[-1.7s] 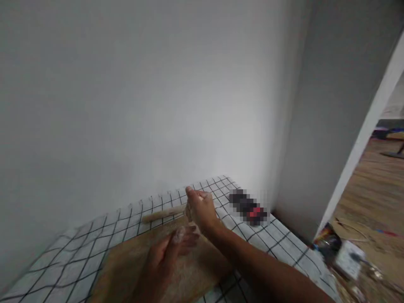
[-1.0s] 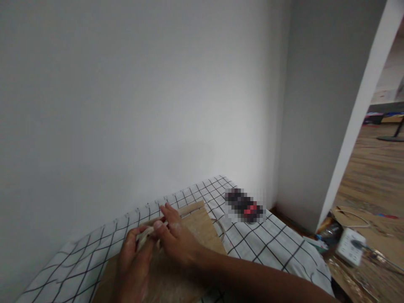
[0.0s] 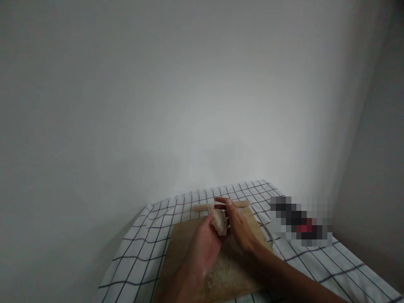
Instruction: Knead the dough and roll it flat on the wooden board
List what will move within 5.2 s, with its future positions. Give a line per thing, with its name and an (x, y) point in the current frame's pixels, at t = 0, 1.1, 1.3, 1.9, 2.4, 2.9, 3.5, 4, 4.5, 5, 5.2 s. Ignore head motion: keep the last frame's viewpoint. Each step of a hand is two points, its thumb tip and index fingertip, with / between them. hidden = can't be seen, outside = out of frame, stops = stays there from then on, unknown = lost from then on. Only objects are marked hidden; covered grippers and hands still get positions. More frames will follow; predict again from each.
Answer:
pale dough ball: (219, 222) (216, 233) (217, 234) (211, 229) (215, 227) (228, 220) (229, 219) (217, 220) (209, 232) (205, 226) (204, 222)
left hand: (217, 208)/(226, 209) (214, 211)/(219, 217) unknown
right hand: (231, 201)/(217, 201) (220, 211)/(208, 212) (221, 209)/(207, 211) (216, 221)/(208, 209) (208, 240)/(208, 207) (220, 213)/(221, 216) (233, 199)/(221, 204) (227, 206)/(216, 203) (222, 213)/(216, 204) (216, 220)/(210, 210) (221, 213)/(218, 203)

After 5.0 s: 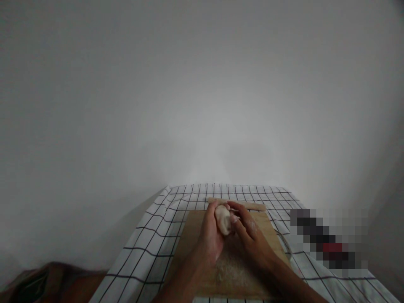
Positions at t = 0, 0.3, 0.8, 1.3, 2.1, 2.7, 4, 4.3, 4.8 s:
pale dough ball: (223, 219) (221, 214) (222, 218) (220, 217) (252, 217) (230, 213) (236, 210) (230, 204) (241, 211)
left hand: (224, 201)/(228, 208) (226, 202)/(227, 199) (233, 207)/(231, 208) (222, 199)/(225, 210) (225, 200)/(234, 201) (238, 215)/(239, 200) (232, 206)/(236, 203) (226, 201)/(230, 198) (233, 206)/(236, 204)
right hand: (236, 216)/(229, 204) (242, 210)/(237, 200) (238, 213)/(231, 205) (229, 228)/(226, 204) (237, 209)/(241, 225) (254, 198)/(227, 203) (235, 216)/(236, 198) (234, 215)/(233, 201) (235, 214)/(239, 194)

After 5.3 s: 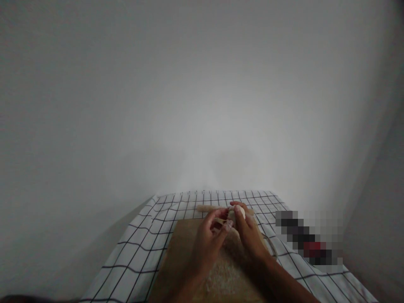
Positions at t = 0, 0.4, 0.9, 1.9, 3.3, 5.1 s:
pale dough ball: (237, 215) (230, 218) (226, 213) (217, 222) (218, 222) (218, 233)
left hand: (231, 221)/(229, 211) (223, 215)/(224, 213) (222, 213)/(223, 205) (231, 224)/(225, 206) (221, 213)/(223, 207) unknown
right hand: (239, 206)/(232, 205) (236, 208)/(227, 205) (231, 213)/(224, 202) (226, 216)/(212, 224) (221, 223)/(220, 217) (213, 255)/(214, 212)

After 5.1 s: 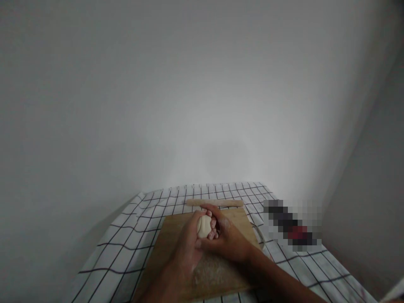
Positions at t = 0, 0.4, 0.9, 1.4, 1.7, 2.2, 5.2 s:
pale dough ball: (204, 226) (209, 218) (213, 220) (214, 223) (211, 223) (215, 226) (213, 220)
right hand: (199, 249)/(200, 206) (207, 229)/(205, 207) (217, 213)/(208, 201) (216, 211)/(213, 208) (215, 210)/(205, 209) (215, 210)/(214, 210) (215, 207)/(209, 213)

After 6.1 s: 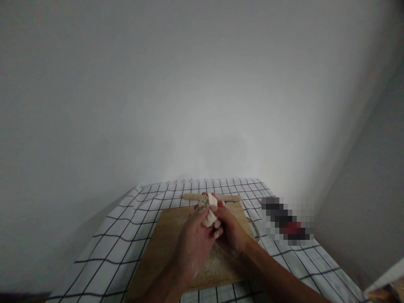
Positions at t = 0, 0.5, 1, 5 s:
pale dough ball: (208, 210) (208, 209) (206, 208) (226, 210)
right hand: (212, 206)/(205, 200) (215, 200)/(206, 199) (202, 216)/(207, 193) (232, 187)/(224, 200)

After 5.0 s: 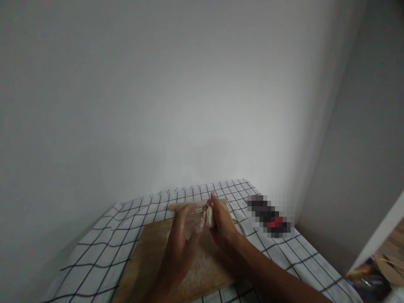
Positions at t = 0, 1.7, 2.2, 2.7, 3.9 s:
pale dough ball: (209, 216) (183, 226) (189, 230) (193, 227) (194, 229)
left hand: (199, 220)/(195, 207) (181, 207)/(193, 221) (188, 210)/(198, 223) unknown
right hand: (213, 192)/(207, 206) (185, 227)/(178, 214) (188, 228)/(183, 228) (187, 224)/(186, 225) (197, 208)/(184, 220)

